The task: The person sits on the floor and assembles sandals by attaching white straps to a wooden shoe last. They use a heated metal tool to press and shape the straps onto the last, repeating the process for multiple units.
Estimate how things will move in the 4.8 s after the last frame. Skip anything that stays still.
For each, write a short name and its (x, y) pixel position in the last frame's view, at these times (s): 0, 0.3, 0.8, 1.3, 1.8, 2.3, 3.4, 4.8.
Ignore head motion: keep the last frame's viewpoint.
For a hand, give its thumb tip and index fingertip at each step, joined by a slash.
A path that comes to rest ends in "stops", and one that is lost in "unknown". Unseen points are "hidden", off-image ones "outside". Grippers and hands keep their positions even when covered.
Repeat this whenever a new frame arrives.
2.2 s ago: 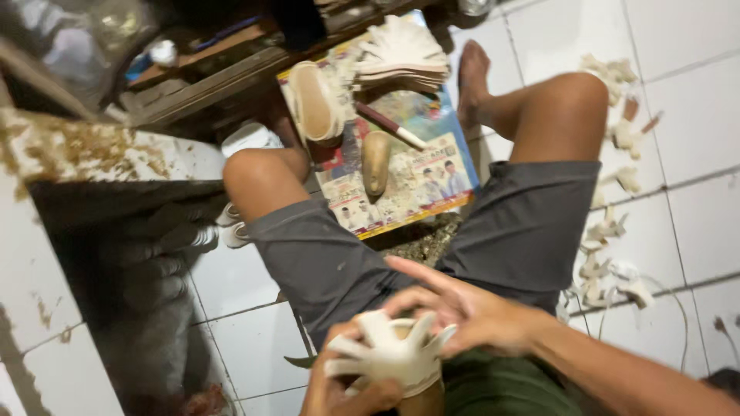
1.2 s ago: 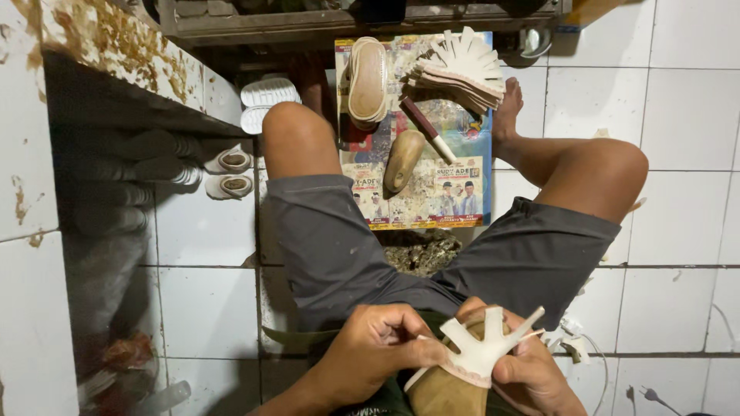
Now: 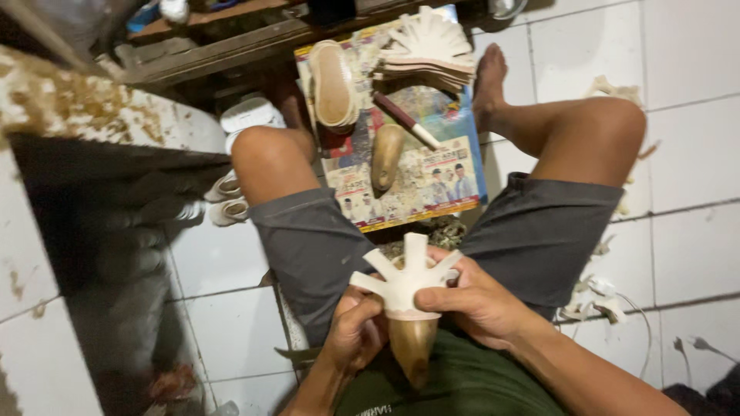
wooden shoe last: (412, 329) (444, 373) (461, 383) (486, 394) (482, 388) (424, 393) (428, 386) hidden
white multi-strap sandal upper: (409, 284) (455, 328) (478, 342) (449, 395) (443, 401) (423, 346) (432, 364) (433, 412)
left hand: (380, 302)/(397, 280) (411, 332)/(413, 332) (427, 341)/(436, 341) (438, 391)/(453, 357) (432, 395)/(450, 328) (414, 362)/(403, 326) (421, 380)/(413, 339) outside/(427, 403)
right hand: (422, 301)/(400, 259) (476, 329)/(443, 295) (506, 347)/(468, 316) (526, 401)/(477, 381) (500, 393)/(454, 344) (425, 372)/(403, 296) (427, 316)/(429, 322) outside/(456, 404)

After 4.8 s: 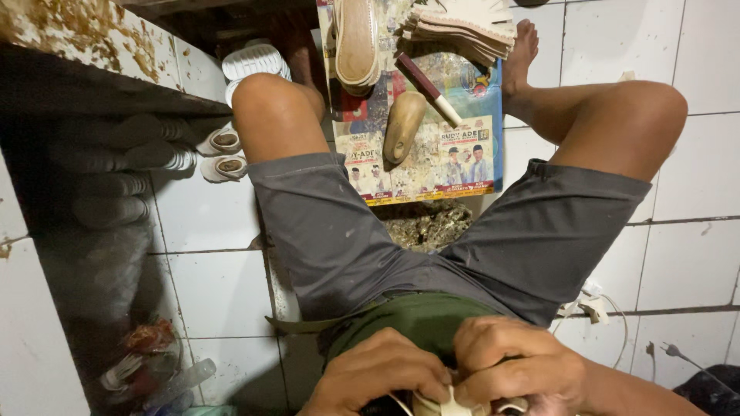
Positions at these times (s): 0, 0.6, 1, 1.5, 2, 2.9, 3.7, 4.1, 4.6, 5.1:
wooden shoe last: hidden (422, 376) (418, 377) (422, 376) (422, 376) (426, 376) (455, 372) (454, 373) (453, 379) (435, 383)
white multi-strap sandal upper: (445, 404) (417, 354) (407, 351) (414, 378) (418, 348) (431, 371) (465, 333) (467, 350) (475, 371) (446, 361)
left hand: (420, 410)/(437, 393) (400, 361)/(400, 317) (378, 355)/(378, 313) (388, 388)/(398, 342) (400, 351)/(403, 312) (420, 383)/(422, 333) (451, 359)/(435, 319) (435, 325)/(442, 330) (457, 341)/(501, 278) (422, 358)/(419, 345)
right hand: outside/(467, 396) (488, 325)/(432, 296) (439, 315)/(429, 314) (429, 355)/(391, 299) (463, 324)/(433, 292) (447, 346)/(430, 324) (477, 348)/(464, 299) (497, 362)/(471, 309) (511, 386)/(479, 320) (459, 376)/(449, 244)

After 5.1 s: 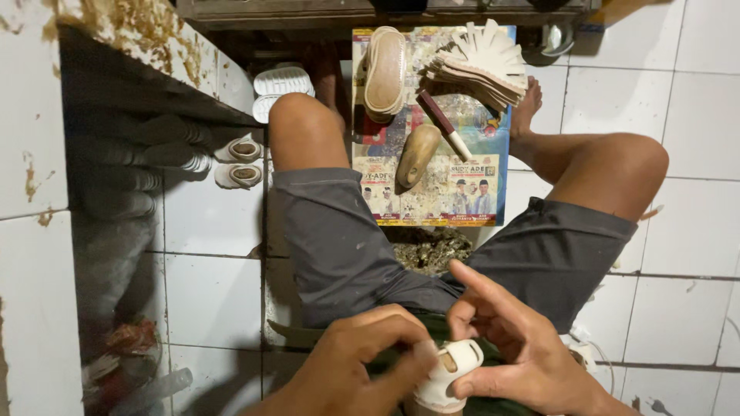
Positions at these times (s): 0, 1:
wooden shoe last: (437, 395) (441, 363)
white multi-strap sandal upper: (449, 374) (441, 357)

